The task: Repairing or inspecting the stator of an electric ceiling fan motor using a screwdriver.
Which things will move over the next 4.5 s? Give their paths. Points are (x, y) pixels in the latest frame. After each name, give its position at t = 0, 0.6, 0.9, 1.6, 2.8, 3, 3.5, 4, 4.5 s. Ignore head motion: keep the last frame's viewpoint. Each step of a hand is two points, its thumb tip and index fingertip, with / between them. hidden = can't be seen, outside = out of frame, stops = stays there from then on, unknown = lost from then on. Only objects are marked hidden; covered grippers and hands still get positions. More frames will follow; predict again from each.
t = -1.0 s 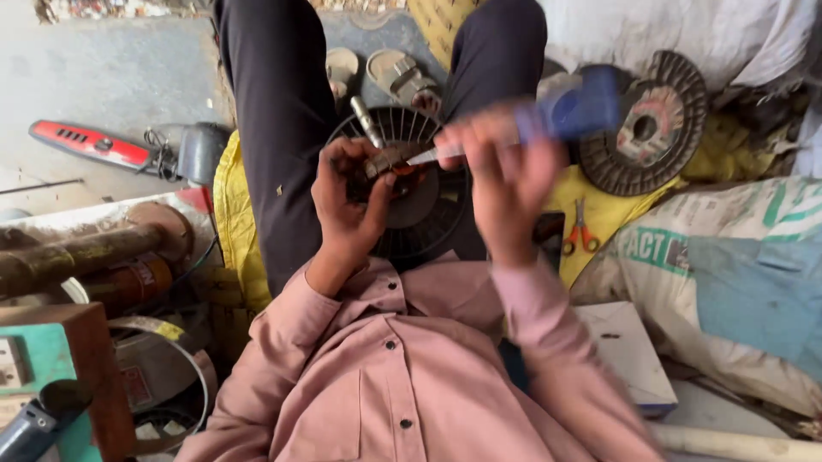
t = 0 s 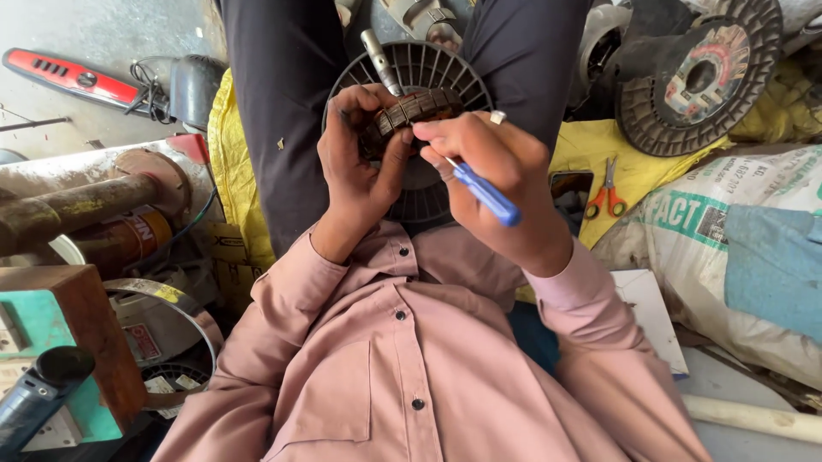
blue-handled screwdriver: (467, 178) (473, 174) (486, 177) (476, 224) (461, 213) (452, 238) (451, 222) (434, 233) (448, 217)
left hand: (407, 130)/(375, 102) (407, 129)/(374, 98) (406, 128)/(375, 94) (411, 131)/(393, 96) (408, 128)/(392, 96) (408, 125)/(390, 93) (406, 129)/(390, 96) (408, 134)/(386, 97) (407, 134)/(383, 92)
right hand: (424, 145)/(442, 146) (430, 140)/(449, 143) (441, 150)/(459, 149) (440, 184)/(459, 183) (447, 178)/(461, 196) (439, 191)/(457, 207) (427, 183)/(443, 191) (407, 173)/(429, 192) (415, 149)/(424, 164)

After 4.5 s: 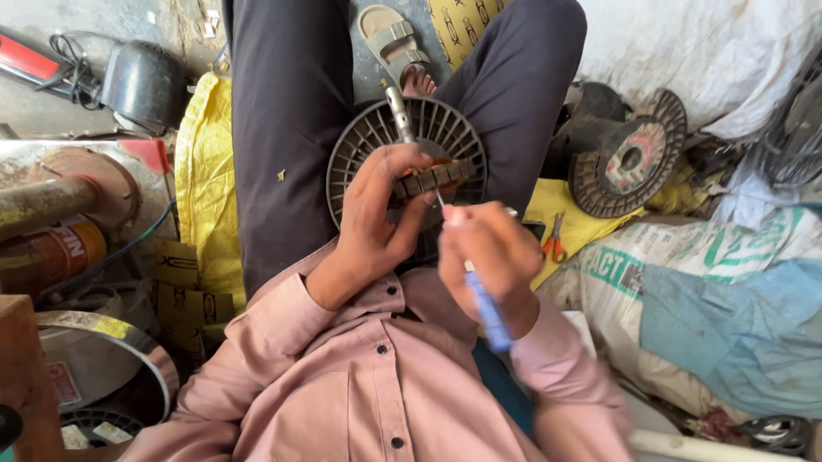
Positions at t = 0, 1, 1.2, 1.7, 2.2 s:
blue-handled screwdriver: (473, 278) (505, 255) (504, 261) (484, 262) (460, 259)
right hand: (448, 213)/(453, 227) (500, 216)/(494, 228) (491, 214)/(493, 234) (459, 219)/(472, 243) (458, 224)/(459, 230)

